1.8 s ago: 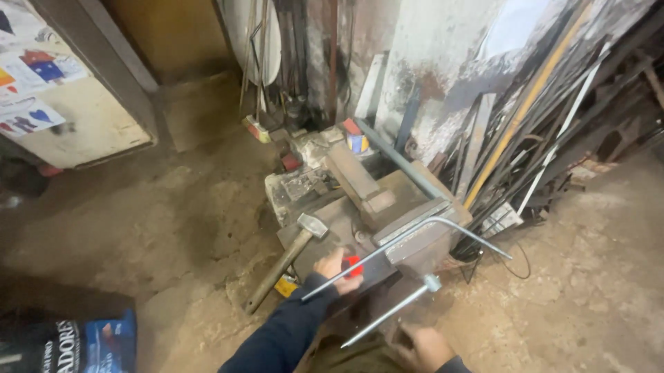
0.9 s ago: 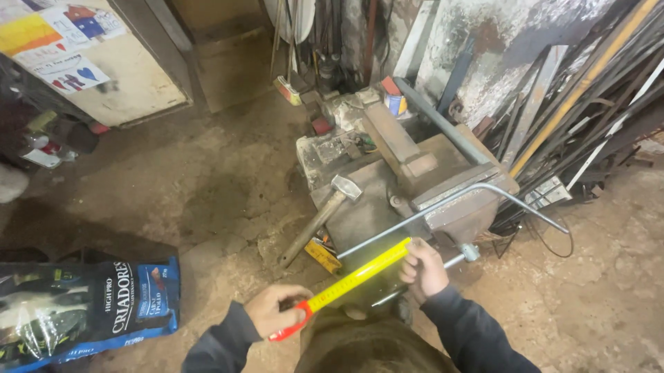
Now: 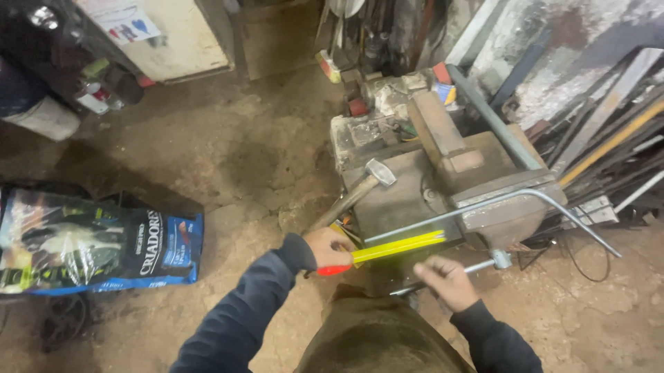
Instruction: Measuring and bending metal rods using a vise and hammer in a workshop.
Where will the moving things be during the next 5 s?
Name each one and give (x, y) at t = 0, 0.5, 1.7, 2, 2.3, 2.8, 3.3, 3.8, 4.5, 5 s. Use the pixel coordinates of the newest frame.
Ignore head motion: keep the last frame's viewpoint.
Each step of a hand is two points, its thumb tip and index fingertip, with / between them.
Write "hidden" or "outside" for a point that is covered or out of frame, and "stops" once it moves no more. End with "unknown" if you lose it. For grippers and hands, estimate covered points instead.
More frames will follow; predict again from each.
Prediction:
red tape measure: (332, 269) (406, 236) (422, 212) (422, 212) (422, 212) (422, 212) (405, 240) (375, 298) (334, 255) (332, 249)
steel vise handle: (456, 274) (456, 274) (522, 248) (505, 255) (453, 270) (480, 261) (454, 271) stops
left hand: (351, 260)/(355, 255) (411, 242)/(399, 222) (468, 210)/(456, 211) (468, 211)/(455, 211) (465, 212)/(453, 213) (444, 257)/(440, 243) (405, 255)/(399, 220) (375, 309)/(381, 278) (342, 265)/(339, 254) (341, 258)/(344, 245)
right hand: (421, 267)/(423, 275) (429, 304)/(444, 303) (523, 249)/(544, 240) (502, 258)/(519, 242) (431, 290)/(433, 276) (440, 310)/(435, 289) (441, 297)/(445, 289) (409, 287)/(414, 286) (426, 257)/(425, 257) (422, 263)/(422, 262)

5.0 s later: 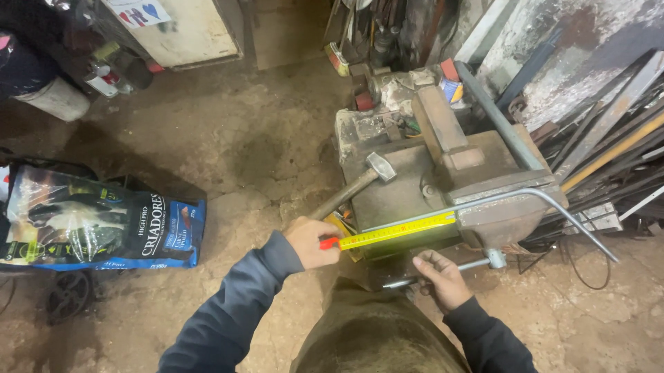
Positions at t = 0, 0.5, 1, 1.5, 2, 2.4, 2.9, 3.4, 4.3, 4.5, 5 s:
red tape measure: (328, 243) (327, 242) (328, 245) (410, 215) (406, 209) (406, 209) (406, 209) (406, 209) (402, 213) (406, 216) (382, 283)
steel vise handle: (441, 273) (441, 273) (441, 273) (441, 273) (470, 267) (462, 269) (477, 269) (486, 265) (455, 265) stops
left hand: (336, 252)/(340, 240) (336, 251)/(339, 239) (336, 256)/(339, 243) (407, 236)/(409, 211) (455, 213)/(450, 212) (457, 214)/(447, 213) (461, 213)/(449, 214) (462, 214)/(450, 215) (399, 227)/(393, 195) (406, 233)/(410, 209) (385, 294)/(388, 256)
right hand: (419, 261)/(418, 260) (400, 274)/(403, 272) (400, 278)/(404, 276) (421, 302)/(432, 298) (424, 286)/(436, 268) (425, 275)/(427, 272) (440, 270)/(445, 262) (462, 276)/(472, 268) (446, 299)/(447, 283) (436, 291)/(440, 280) (398, 290)/(404, 286)

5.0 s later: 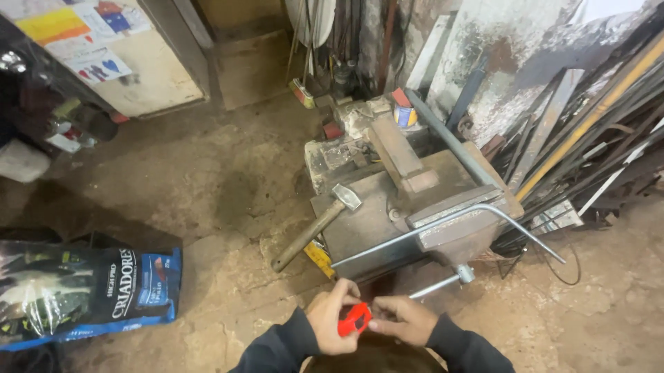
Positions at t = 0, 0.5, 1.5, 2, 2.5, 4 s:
red tape measure: (355, 319) (289, 315) (302, 282) (373, 257) (379, 232) (379, 232)
gray metal pipe: (449, 139) (449, 139) (449, 139) (449, 139) (449, 139) (507, 278)
steel vise handle: (431, 289) (431, 289) (431, 289) (427, 292) (442, 274) (456, 279)
left hand: (357, 332)/(356, 292) (296, 325)/(303, 302) (307, 295)/(309, 279) (380, 266)/(371, 238) (373, 259)/(365, 233) (349, 332)/(346, 321)
right hand: (372, 325)/(378, 318) (400, 272)/(398, 271) (380, 304)/(379, 296) (354, 345)/(372, 327) (386, 301)/(395, 295) (490, 358)/(494, 363)

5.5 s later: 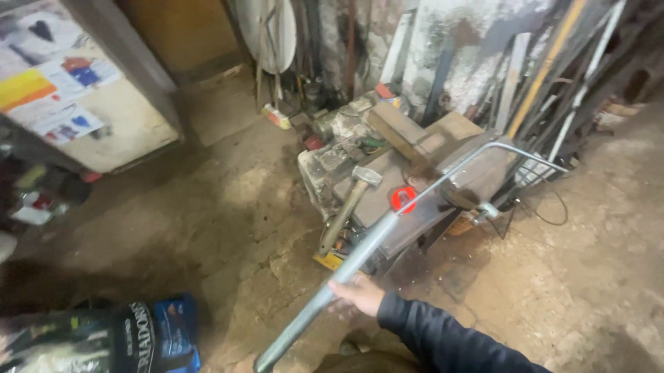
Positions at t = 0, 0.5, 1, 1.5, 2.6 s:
gray metal pipe: (327, 292) (366, 242) (363, 248) (418, 287) (479, 297)
left hand: outside/(272, 363) (313, 314)/(298, 309) (310, 323)/(285, 336) outside outside
right hand: (332, 285)/(328, 292) (337, 284)/(335, 265) (358, 283)/(358, 270) (438, 317)/(444, 314) outside

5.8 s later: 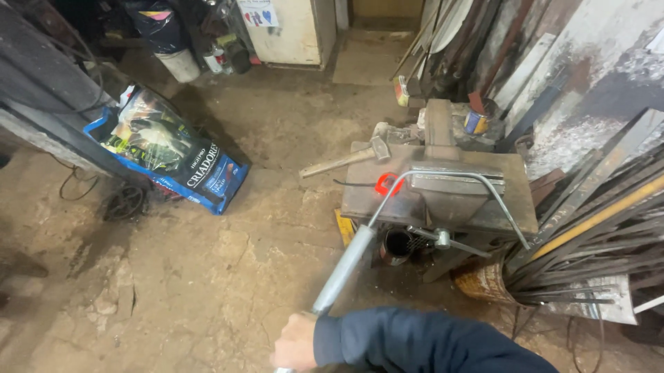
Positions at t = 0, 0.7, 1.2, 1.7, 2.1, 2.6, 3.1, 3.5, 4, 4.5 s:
gray metal pipe: (332, 290) (381, 321) (481, 277) (516, 245) (514, 196) (509, 153) (502, 152) stops
steel vise handle: (450, 242) (450, 242) (450, 242) (450, 242) (450, 242) (450, 242) (451, 245) (449, 240) (454, 245) (414, 262)
right hand: (289, 364)/(294, 359) (334, 357)/(336, 353) (504, 319)/(512, 301) (528, 329)/(543, 297) (535, 260)/(553, 235) (522, 191)/(542, 185) (462, 247)/(472, 241) (471, 240)/(477, 227) (504, 236)/(501, 241) (392, 262)/(396, 261)

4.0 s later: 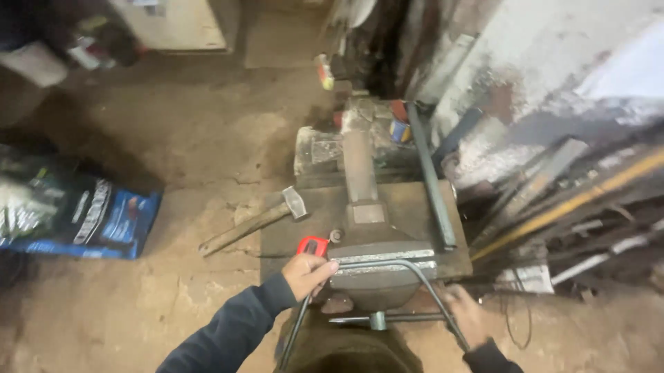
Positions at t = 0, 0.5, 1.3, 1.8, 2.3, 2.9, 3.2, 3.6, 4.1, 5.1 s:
thin bent metal rod: (368, 264) (369, 263) outside outside outside outside outside outside outside outside
steel vise handle: (389, 318) (353, 320) hidden hidden hidden hidden hidden hidden hidden hidden
left hand: (335, 265)/(323, 286) (326, 268)/(316, 287) outside outside outside outside outside outside outside outside
right hand: (438, 300)/(437, 302) (329, 327)/(334, 321) outside outside outside outside outside outside outside outside

